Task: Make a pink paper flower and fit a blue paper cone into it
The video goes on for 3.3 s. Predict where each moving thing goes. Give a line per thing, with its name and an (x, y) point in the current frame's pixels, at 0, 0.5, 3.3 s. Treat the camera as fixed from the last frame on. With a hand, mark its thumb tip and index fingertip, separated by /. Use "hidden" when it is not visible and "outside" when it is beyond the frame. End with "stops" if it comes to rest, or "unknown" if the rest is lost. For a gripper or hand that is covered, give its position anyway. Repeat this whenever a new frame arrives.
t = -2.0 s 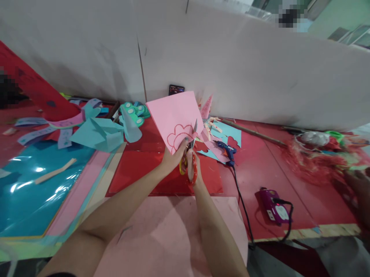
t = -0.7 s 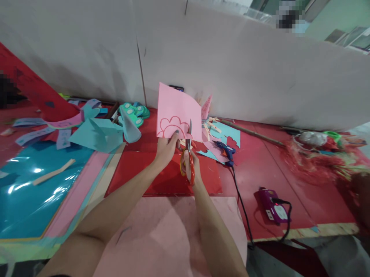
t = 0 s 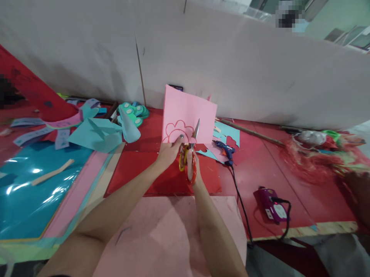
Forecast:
left hand: (182, 135)/(180, 148) (182, 135)/(181, 147) (172, 123)/(171, 133)
right hand: (189, 149)/(182, 151) (189, 149)/(182, 152) (184, 152)/(176, 156)

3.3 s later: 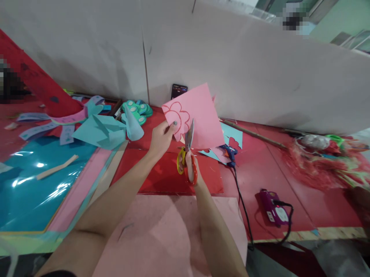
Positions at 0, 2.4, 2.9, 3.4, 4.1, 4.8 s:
pink paper with red flower outline: (195, 117) (195, 127) (194, 126) (193, 127) (190, 126) (189, 126)
left hand: (176, 122)/(175, 132) (177, 121)/(171, 132) (174, 119)/(163, 130) stops

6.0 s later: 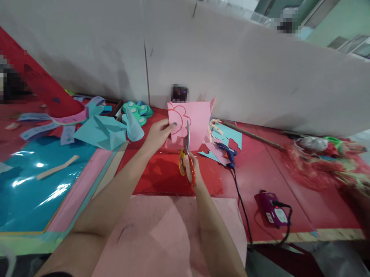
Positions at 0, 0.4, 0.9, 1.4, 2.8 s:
left hand: (176, 125)/(172, 131) (186, 140)/(181, 147) (186, 132)/(182, 145) unknown

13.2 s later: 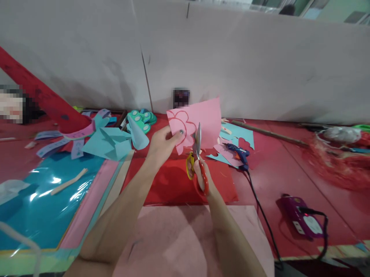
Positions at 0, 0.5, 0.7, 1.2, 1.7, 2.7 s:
pink paper with red flower outline: (197, 125) (201, 136) stops
left hand: (183, 131)/(184, 131) (185, 140)/(186, 140) (186, 141)/(185, 143) (185, 140)/(184, 142) (183, 139)/(181, 144) (181, 138)/(177, 144)

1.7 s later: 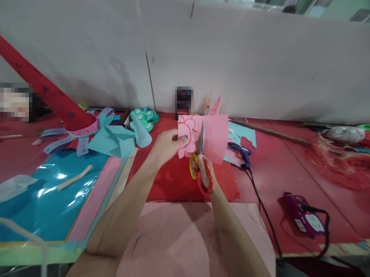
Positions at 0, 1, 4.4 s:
pink paper with red flower outline: (203, 136) (203, 137) (192, 135)
left hand: (186, 137)/(184, 141) (185, 136)/(181, 142) (172, 126)/(172, 130)
right hand: (199, 154)/(195, 166) (197, 155)/(195, 166) (188, 160)/(185, 161)

